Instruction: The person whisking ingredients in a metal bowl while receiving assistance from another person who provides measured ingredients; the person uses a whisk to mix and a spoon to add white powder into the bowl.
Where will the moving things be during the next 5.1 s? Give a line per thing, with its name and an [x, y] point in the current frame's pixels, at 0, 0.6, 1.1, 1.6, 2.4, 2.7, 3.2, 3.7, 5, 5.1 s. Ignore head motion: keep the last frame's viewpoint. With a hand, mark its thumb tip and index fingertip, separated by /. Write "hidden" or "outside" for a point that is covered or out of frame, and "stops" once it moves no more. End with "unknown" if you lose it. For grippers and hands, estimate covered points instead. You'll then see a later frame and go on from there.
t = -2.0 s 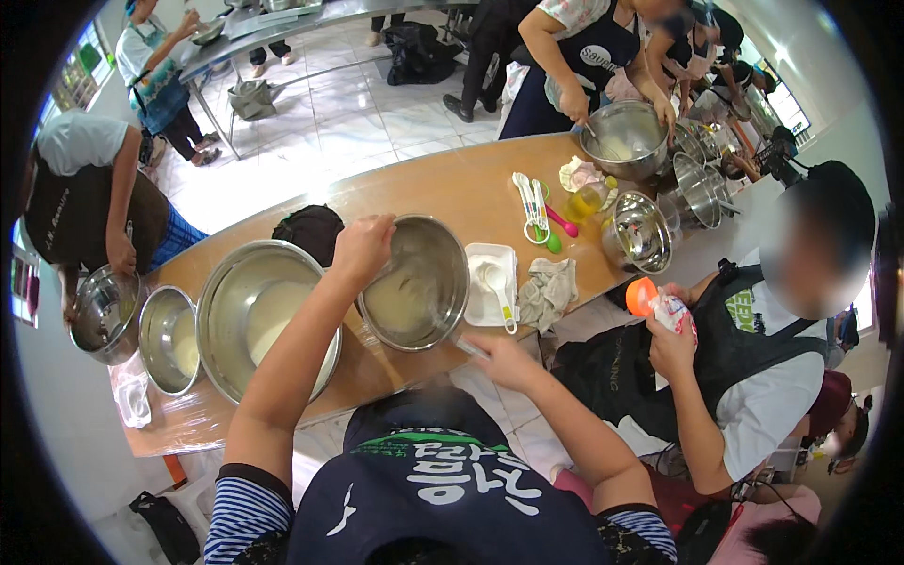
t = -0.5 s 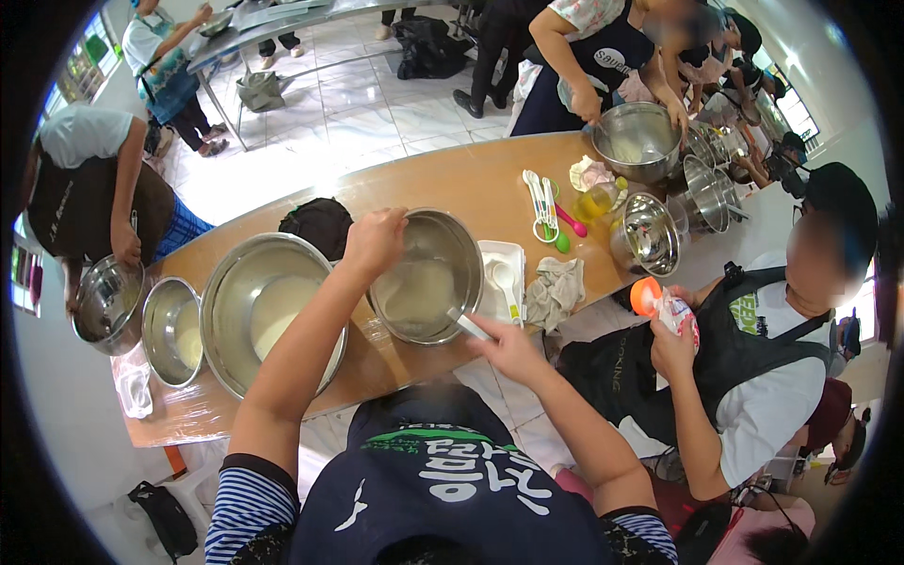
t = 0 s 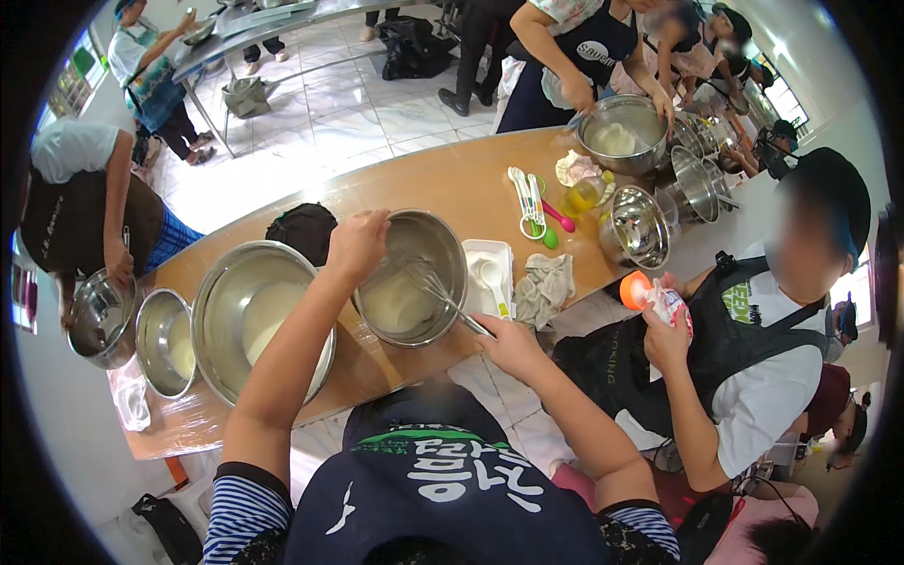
metal whisk: [451, 302] [420, 333] [430, 327] [439, 300] [439, 329] [448, 326] [439, 316] [443, 309] [423, 327] [433, 320]

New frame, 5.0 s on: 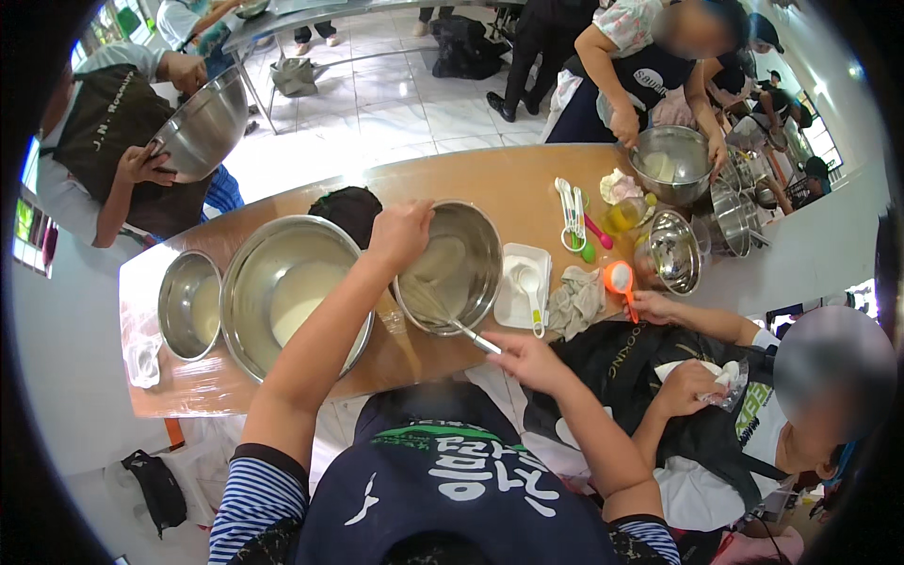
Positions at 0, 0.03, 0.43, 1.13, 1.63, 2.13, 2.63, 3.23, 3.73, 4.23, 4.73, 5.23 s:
metal whisk: [455, 322] [465, 317] [466, 335] [450, 328] [481, 296] [459, 316] [473, 313] [464, 323] [447, 319] [478, 308] [474, 282] [483, 302]
right hand: [494, 355]/[489, 330] [496, 355]/[492, 332] [490, 353]/[486, 328] [485, 365]/[477, 342] [511, 331]/[509, 308] [494, 340]/[487, 322] [493, 333]/[488, 313] [489, 338]/[484, 319] [491, 338]/[485, 317] [497, 328]/[493, 308] stops

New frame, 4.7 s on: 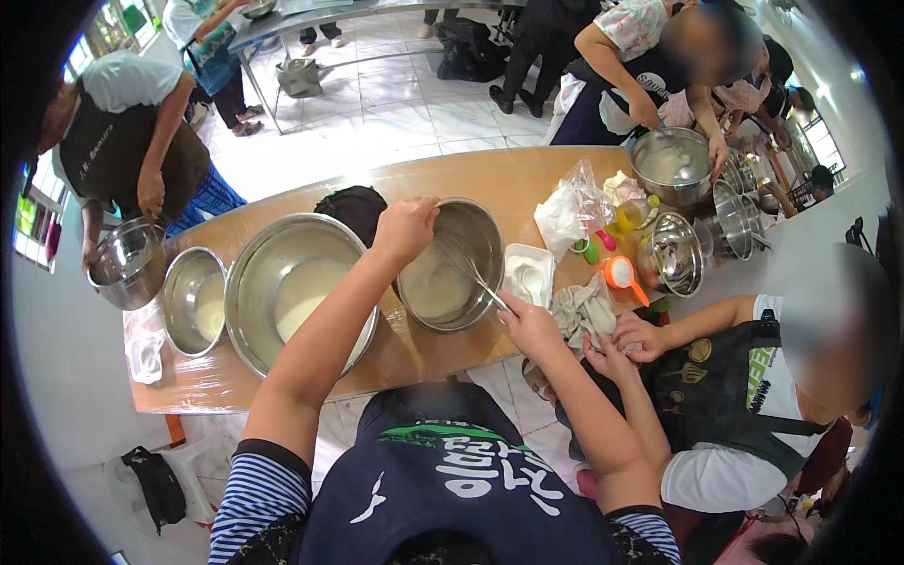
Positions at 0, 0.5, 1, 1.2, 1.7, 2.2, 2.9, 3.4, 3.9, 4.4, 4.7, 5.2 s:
metal whisk: [479, 280] [487, 300] [473, 317] [485, 308] [455, 313] [474, 303] [473, 295] [486, 278] [483, 310] [471, 324] [454, 296] [448, 294]
right hand: [496, 328]/[494, 306] [496, 322]/[494, 302] [492, 333]/[485, 316] [500, 323]/[495, 306] [493, 341]/[484, 324] [501, 329]/[494, 311] [506, 328]/[500, 309] [510, 319]/[510, 300] [500, 342]/[494, 320] [498, 336]/[493, 316] [488, 331]/[480, 307] [455, 343]/[476, 300]

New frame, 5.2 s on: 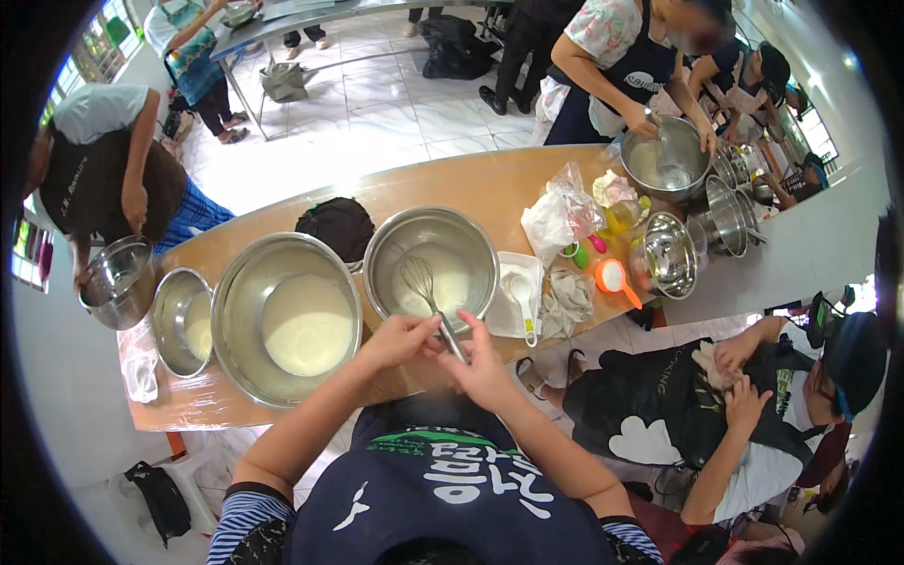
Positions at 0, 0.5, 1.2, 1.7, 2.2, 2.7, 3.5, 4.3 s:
metal whisk: [434, 308] [419, 306] [418, 310] [417, 309] [408, 310] [397, 310] [398, 309] [444, 319]
white measuring spoon with green label: [524, 305] [523, 302] [520, 312] [515, 307] [513, 295] [461, 268] [458, 264] [507, 319]
left hand: [436, 323]/[438, 335] [419, 322]/[431, 326] stops
right hand: [442, 359]/[463, 313] [523, 334]/[541, 325] [526, 343]/[523, 348] [520, 338]/[516, 338] [533, 335]/[526, 335] [482, 294]/[477, 297] [491, 288]/[492, 293] [495, 339]/[502, 320]

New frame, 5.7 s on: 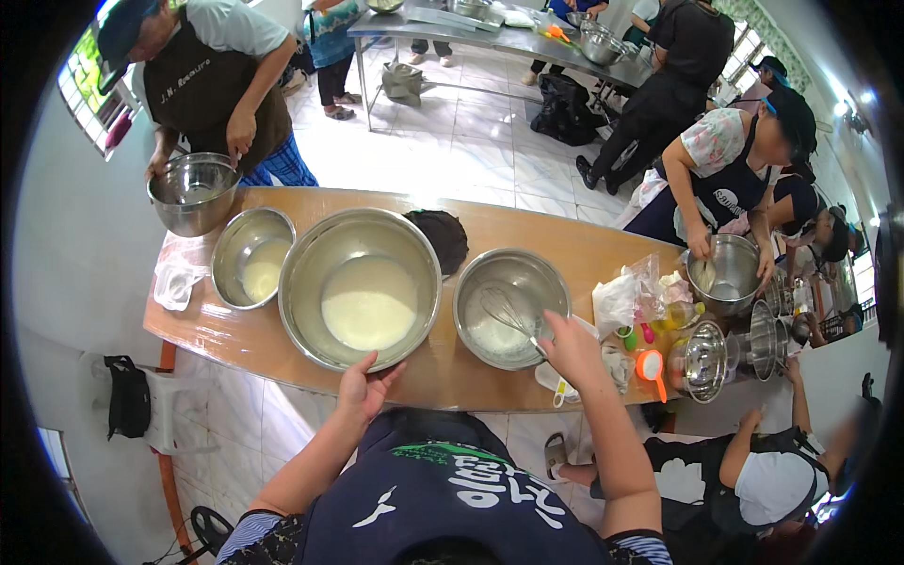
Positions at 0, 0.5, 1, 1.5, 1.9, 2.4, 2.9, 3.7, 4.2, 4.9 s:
medium steel mixing bowl: [513, 308] [513, 308] [513, 308] [513, 308] [504, 320] [496, 334] [494, 326] [498, 324] stops
metal whisk: [525, 331] [529, 338] [532, 345] [532, 345] [532, 355] [513, 378] [498, 371] [492, 376] [512, 363] [513, 370]
large steel bowl of batter: [360, 290] [359, 284] [394, 232] [405, 217] stops
black cap: [439, 239] [439, 237] [510, 240] stops
left hand: [372, 349]/[383, 346] [368, 355]/[381, 353] [387, 303]/[394, 303] [443, 314]/[434, 306] [465, 295]/[465, 278] [468, 297]/[475, 278] [467, 277]/[474, 261] [477, 278]/[490, 263] stops
right hand: [542, 340]/[547, 315] [436, 252]/[423, 247] [519, 258]/[506, 247] [551, 321]/[560, 303] [548, 386]/[551, 373] [518, 417]/[523, 397] [510, 405]/[513, 385] [509, 407]/[512, 387] [515, 397]/[521, 381] [519, 402]/[520, 385]

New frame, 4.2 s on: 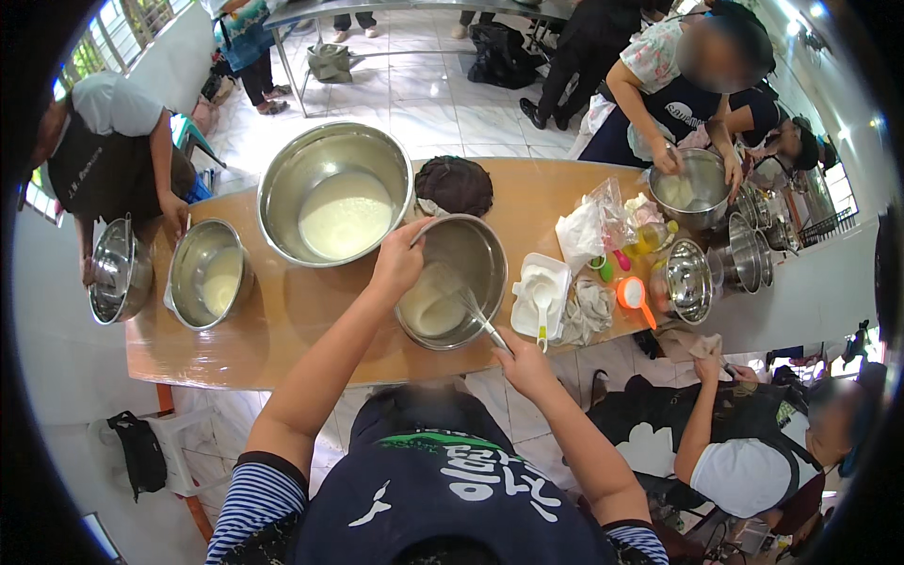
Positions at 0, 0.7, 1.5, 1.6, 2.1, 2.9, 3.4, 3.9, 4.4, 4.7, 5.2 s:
metal whisk: [483, 319] [485, 326] [491, 309] [480, 327] [457, 329] [488, 324] [459, 325] [467, 323] [492, 311] [484, 326] [464, 328]

